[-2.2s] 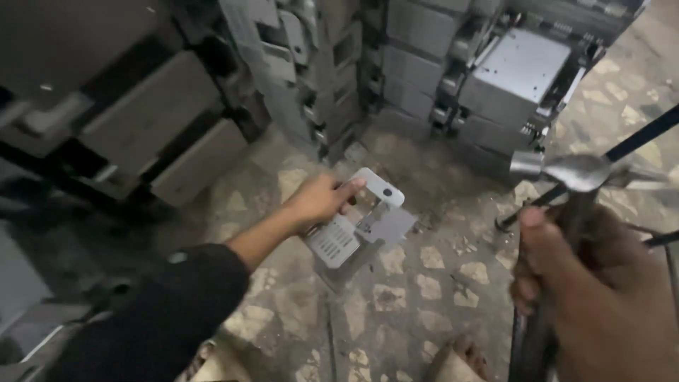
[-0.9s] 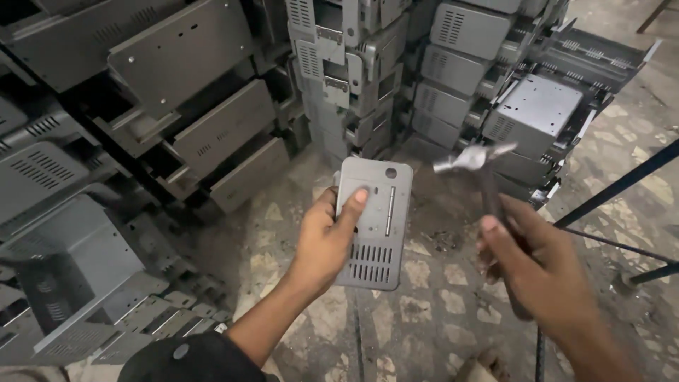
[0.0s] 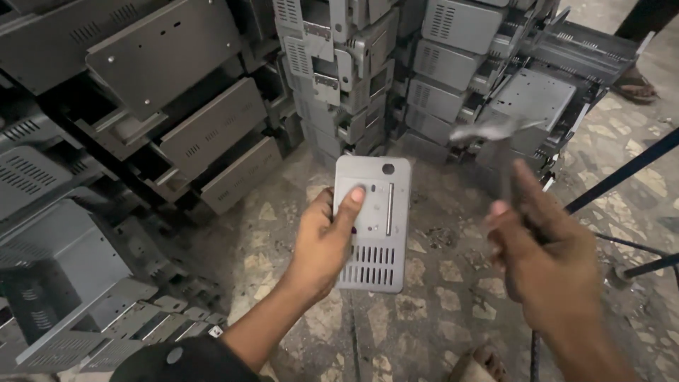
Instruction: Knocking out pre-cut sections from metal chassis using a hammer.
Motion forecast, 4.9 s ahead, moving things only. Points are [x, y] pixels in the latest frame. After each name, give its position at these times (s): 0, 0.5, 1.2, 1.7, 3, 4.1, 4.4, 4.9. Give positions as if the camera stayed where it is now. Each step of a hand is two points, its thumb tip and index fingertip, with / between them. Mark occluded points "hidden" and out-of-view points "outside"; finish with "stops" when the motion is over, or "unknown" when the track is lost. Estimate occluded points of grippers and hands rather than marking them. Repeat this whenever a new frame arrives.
hammer with dark handle: [507, 191] [495, 190] [500, 184] [519, 180] [460, 237] [517, 235] [478, 259] [525, 247]
grey vented metal chassis: [371, 223] [376, 222] [374, 223] [377, 223] [326, 198] [352, 208] [355, 265] [448, 204]
left hand: [356, 193]/[364, 204] [359, 193]/[365, 204] [360, 193]/[367, 201] [362, 195]/[366, 209] [273, 172]/[285, 185] [331, 178]/[337, 194] [373, 263]/[365, 247] [305, 156]/[318, 162]
right hand: [493, 216]/[515, 167] [485, 221]/[505, 175] [489, 218]/[509, 165] [501, 218]/[515, 168] [436, 269]/[459, 216] [492, 213]/[482, 228] [447, 261]/[431, 244] [528, 208]/[495, 214]

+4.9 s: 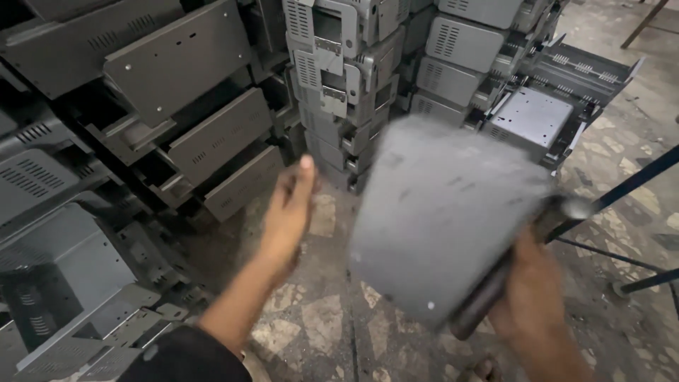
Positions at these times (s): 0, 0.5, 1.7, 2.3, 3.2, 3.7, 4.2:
hammer with dark handle: [520, 260] [503, 278] [515, 207] [493, 228] [468, 263] [449, 253] [471, 246]
grey vented metal chassis: [446, 218] [412, 216] [375, 253] [378, 252] [333, 206] [328, 210] [325, 200]
left hand: [310, 170]/[320, 176] [354, 184]/[372, 208] [372, 209]/[372, 223] [376, 209]/[373, 228] [292, 177]/[306, 192] [275, 177]/[284, 199] [276, 169]/[286, 191]
right hand: [522, 222]/[491, 228] [497, 250]/[487, 250] [498, 207]/[518, 166] [473, 233]/[493, 185] [452, 268]/[470, 223] [430, 269]/[450, 210] [448, 263]/[475, 209]

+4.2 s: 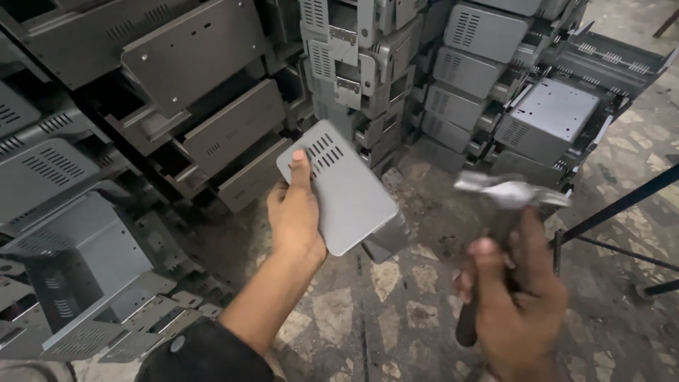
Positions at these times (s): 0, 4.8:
left hand: [294, 158]/[303, 180] [565, 211]/[561, 200]

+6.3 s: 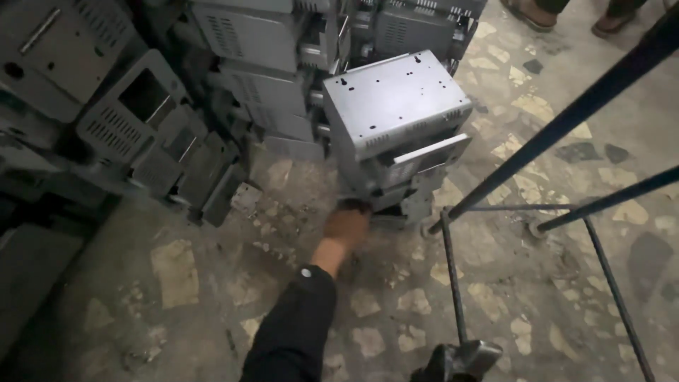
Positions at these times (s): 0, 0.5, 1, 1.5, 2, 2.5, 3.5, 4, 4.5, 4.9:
grey vented metal chassis: [395, 104] [346, 160] [229, 270] [196, 314] [133, 270] outside outside outside outside outside
short stack of metal chassis: [393, 189] [351, 267] outside hidden hidden hidden hidden hidden hidden hidden
left hand: [361, 224]/[358, 225] [310, 276]/[313, 266] outside outside outside unknown

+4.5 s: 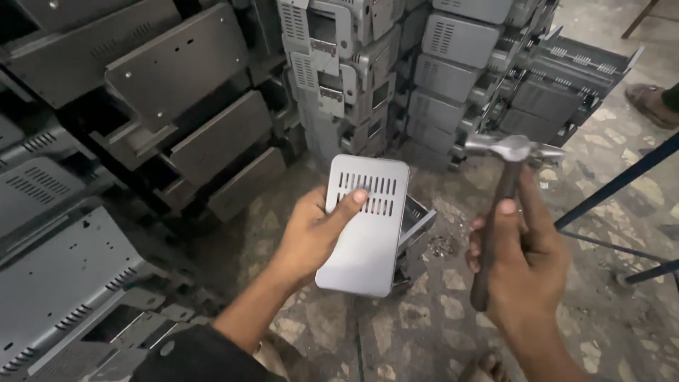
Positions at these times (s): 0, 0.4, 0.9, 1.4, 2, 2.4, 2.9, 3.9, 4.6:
hammer with dark handle: [503, 207] [483, 212] [429, 250] [457, 239] [421, 253] [420, 261] [442, 239] [432, 247] [415, 250]
grey vented metal chassis: [364, 225] [368, 224] [328, 197] [324, 195] [320, 190] [323, 191] [323, 186] [316, 181] [314, 182]
left hand: [357, 198]/[362, 207] [362, 196]/[366, 207] [293, 170]/[306, 187] [282, 168]/[299, 183] [281, 166]/[296, 180] [283, 165]/[300, 183] [285, 161]/[302, 168] [274, 157]/[293, 172] [272, 159]/[289, 176]
right hand: [503, 208]/[524, 165] [484, 214]/[503, 171] [426, 267]/[435, 218] [458, 249]/[479, 194] [412, 274]/[428, 225] [409, 274]/[427, 236] [433, 256]/[436, 203] [426, 263]/[445, 210] [408, 266]/[420, 215]

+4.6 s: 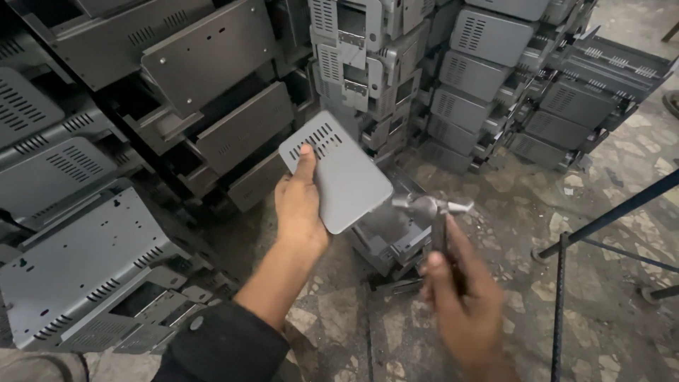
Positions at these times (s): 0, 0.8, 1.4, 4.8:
hammer with dark handle: [439, 249] [535, 238] [492, 303] [597, 284]
grey vented metal chassis: [339, 176] [388, 201] [379, 287] [548, 191]
left hand: [300, 152]/[315, 169] [374, 169]/[384, 173] [398, 291]/[388, 271] unknown
right hand: [431, 265]/[446, 214] [519, 208]/[500, 211] [469, 298]/[470, 318] [636, 229]/[602, 215]

